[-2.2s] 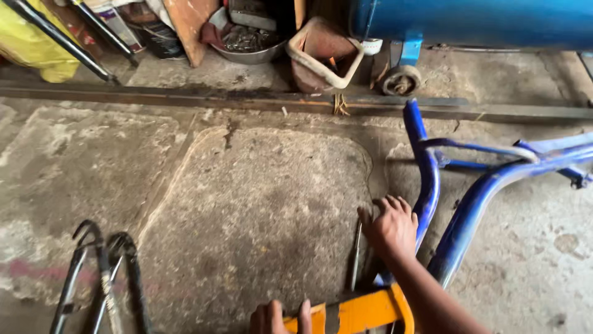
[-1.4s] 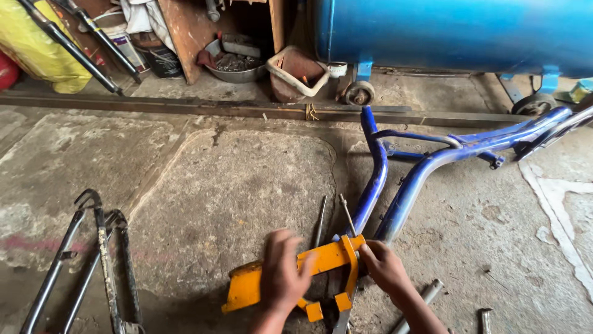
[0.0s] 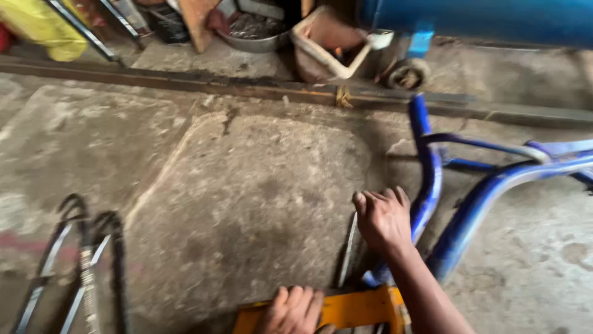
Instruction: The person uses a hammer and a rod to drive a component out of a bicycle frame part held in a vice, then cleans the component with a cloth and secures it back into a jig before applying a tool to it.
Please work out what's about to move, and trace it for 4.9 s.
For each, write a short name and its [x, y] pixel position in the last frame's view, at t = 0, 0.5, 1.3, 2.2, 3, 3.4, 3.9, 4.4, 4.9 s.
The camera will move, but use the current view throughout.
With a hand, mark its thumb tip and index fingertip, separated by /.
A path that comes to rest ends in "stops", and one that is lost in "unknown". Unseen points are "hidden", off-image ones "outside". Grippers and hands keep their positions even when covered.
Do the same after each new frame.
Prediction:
orange bench vice: [329, 314] [323, 307] [340, 319] [286, 270] [287, 282] [293, 294] [296, 267] stops
claw hammer: outside outside outside outside outside outside [434, 189] [548, 146] [461, 142]
left hand: [323, 316]/[316, 296] outside/[317, 299] outside [275, 258]/[263, 265] [283, 279]/[262, 273] outside outside outside outside
right hand: [364, 198]/[364, 200] [412, 276]/[419, 268] outside [349, 322]/[353, 317] outside outside outside outside [528, 295]/[553, 221]

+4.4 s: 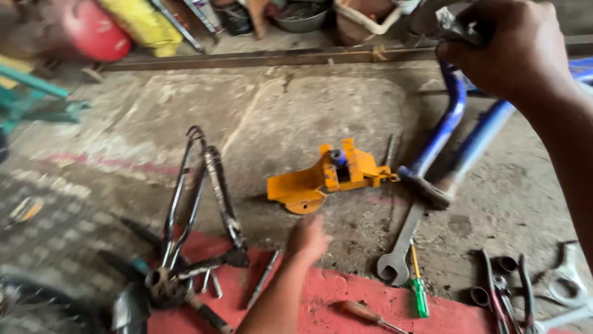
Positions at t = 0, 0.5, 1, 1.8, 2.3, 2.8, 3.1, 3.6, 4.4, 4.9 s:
claw hammer: [468, 32] [428, 45] [450, 62] [422, 75] [379, 98] [464, 1] [402, 102] [390, 89] [396, 118] [371, 124]
dark steel punch rod: [263, 279] [266, 255] [305, 122] [317, 126] [320, 129] [330, 130] [332, 134] [331, 135] stops
left hand: [328, 239]/[319, 222] [262, 246]/[260, 247] [302, 122]/[300, 115] [307, 127]/[304, 120] [311, 127]/[306, 125] [319, 127]/[315, 125] [323, 132]/[321, 131] [321, 133]/[319, 127] [317, 132]/[314, 131] [318, 136]/[316, 126]
right hand: [440, 53]/[459, 26] [400, 57]/[419, 31] [386, 57]/[403, 47] [325, 44]/[333, 34] [311, 90]/[313, 78] [331, 44]/[328, 25] [340, 93]/[341, 78] [324, 83]/[327, 71] [342, 104]/[343, 93] [317, 108]/[318, 86]

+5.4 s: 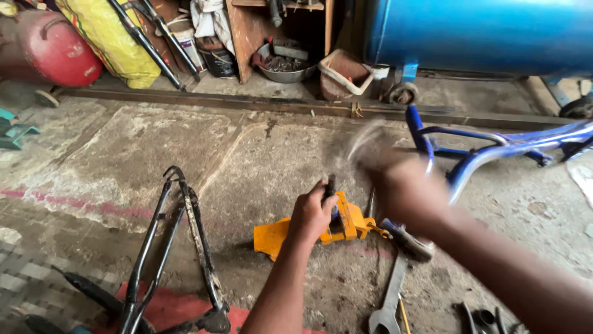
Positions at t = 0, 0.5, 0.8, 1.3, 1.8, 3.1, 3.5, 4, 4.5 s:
claw hammer: [380, 165] [402, 124] [403, 99] [374, 158] [430, 85] [453, 51] [391, 154] [363, 186] [438, 125]
right hand: [367, 165]/[367, 147] [389, 132]/[394, 101] [391, 116]/[395, 74] [372, 169]/[371, 141] [411, 91]/[413, 59] [415, 91]/[412, 105] [382, 169]/[374, 141] [366, 190]/[359, 169] [372, 168]/[366, 131]

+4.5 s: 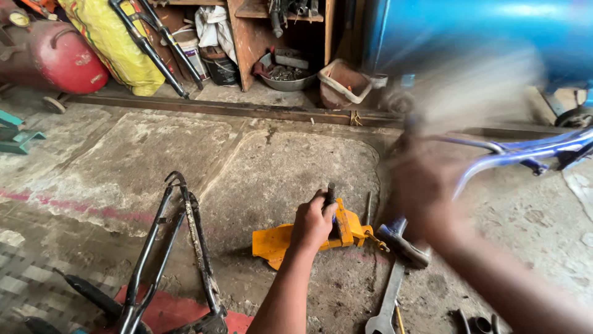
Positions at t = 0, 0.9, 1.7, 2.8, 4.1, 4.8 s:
claw hammer: [431, 139] [365, 173] [379, 160] [389, 181] [423, 124] [424, 157]
left hand: [334, 204]/[330, 195] [328, 205]/[321, 198] [333, 201]/[327, 189] [332, 205]/[329, 196] [323, 202]/[318, 191] [324, 202]/[320, 194]
right hand: [368, 180]/[362, 144] [369, 193]/[367, 165] [375, 170]/[375, 152] [376, 187]/[372, 165] [416, 152]/[435, 95] [373, 172]/[382, 145]

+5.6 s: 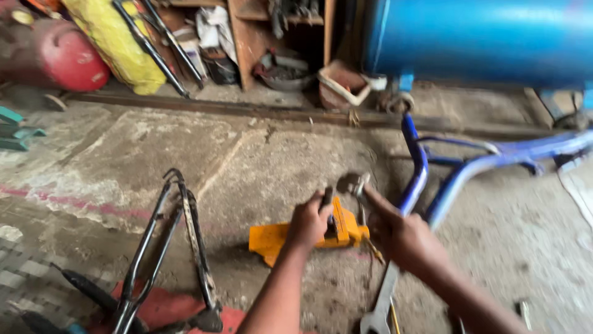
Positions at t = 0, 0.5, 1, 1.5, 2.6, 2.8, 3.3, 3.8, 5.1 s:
claw hammer: [369, 206] [507, 148] [436, 150] [376, 196] [370, 220] [394, 199] [400, 197] [366, 223] [366, 226]
dark steel punch rod: [326, 202] [329, 202] [327, 206] [321, 207] [327, 208] [322, 206] [330, 217] [325, 214] [321, 214]
left hand: [331, 205]/[327, 196] [333, 204]/[330, 195] [331, 208]/[325, 200] [328, 209]/[325, 200] [330, 211]/[327, 201] [330, 210]/[324, 202] [333, 217]/[333, 205] [329, 214]/[328, 205] [325, 216]/[323, 207]
right hand: [372, 225]/[370, 187] [403, 187]/[404, 167] [438, 169]/[434, 161] [380, 212]/[377, 173] [376, 230]/[374, 195] [390, 218]/[394, 183] [400, 211]/[408, 172] [371, 238]/[368, 202] [373, 242]/[373, 214]

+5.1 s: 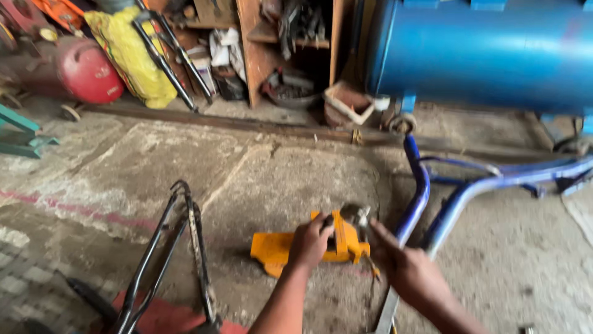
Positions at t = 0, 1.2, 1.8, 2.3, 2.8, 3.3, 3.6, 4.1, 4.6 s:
claw hammer: [371, 238] [436, 168] [416, 207] [419, 260] hidden hidden hidden hidden hidden
dark steel punch rod: [327, 225] [328, 224] [335, 208] [293, 228] [295, 207] hidden hidden hidden [294, 216]
small metal bushing: hidden hidden [304, 164] [304, 164] [304, 164] [304, 164] [304, 164] [306, 161] [362, 191]
left hand: [331, 227]/[329, 218] [332, 227]/[330, 217] [342, 214]/[338, 210] [296, 234]/[291, 229] [305, 203]/[296, 210] [305, 196]/[297, 200] [303, 201]/[294, 203] [304, 213]/[296, 210] [300, 215]/[294, 213]
right hand: [378, 253]/[378, 227] [400, 210]/[399, 171] [415, 216]/[420, 214] [424, 269]/[431, 269] [332, 163]/[333, 158] [289, 150]/[288, 141] [285, 143]/[279, 123] [300, 164]/[302, 164] [361, 193]/[367, 175]

